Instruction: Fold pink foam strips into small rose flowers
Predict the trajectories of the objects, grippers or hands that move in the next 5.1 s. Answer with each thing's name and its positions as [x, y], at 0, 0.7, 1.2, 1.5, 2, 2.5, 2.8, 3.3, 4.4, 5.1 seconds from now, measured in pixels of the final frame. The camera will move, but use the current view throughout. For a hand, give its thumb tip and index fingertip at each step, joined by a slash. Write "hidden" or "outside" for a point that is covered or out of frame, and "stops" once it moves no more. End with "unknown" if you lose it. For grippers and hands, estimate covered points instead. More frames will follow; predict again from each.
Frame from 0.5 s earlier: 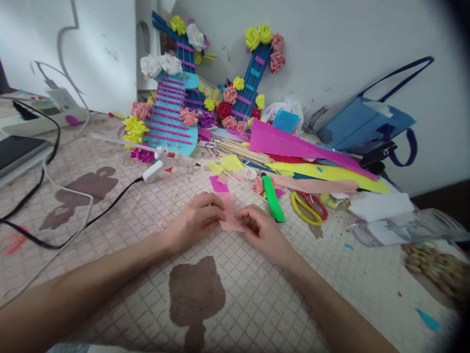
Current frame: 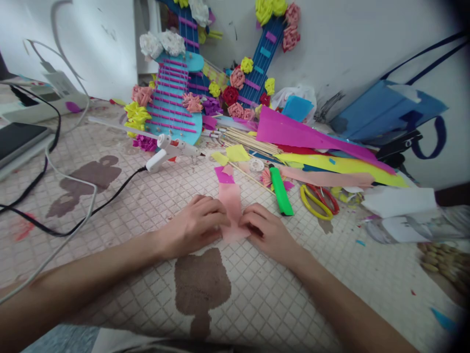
left hand: [222, 229]/[228, 228] [226, 237]/[225, 242] [223, 239]/[224, 240] [225, 237]/[222, 240] [229, 236]/[228, 238] [229, 236]/[230, 239] [229, 237]/[229, 239] [230, 237]/[228, 236] [228, 249]/[228, 237] [228, 235]/[226, 236]
right hand: [248, 228]/[241, 230] [245, 242]/[247, 244] [245, 239]/[243, 242] [245, 239]/[243, 242] [239, 238]/[238, 240] [241, 237]/[239, 240] [240, 238]/[240, 241] [241, 237]/[240, 239] [240, 246]/[238, 241] [241, 236]/[239, 238]

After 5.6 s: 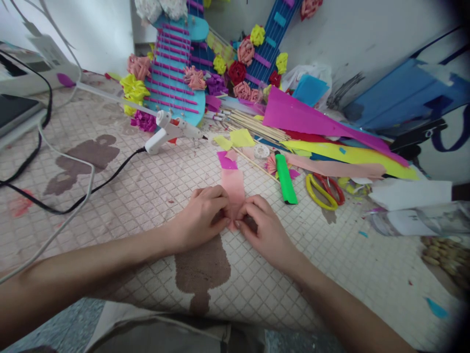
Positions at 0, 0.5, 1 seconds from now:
left hand: [227, 217]/[227, 221] [228, 221]/[230, 221] [231, 227]/[229, 222]

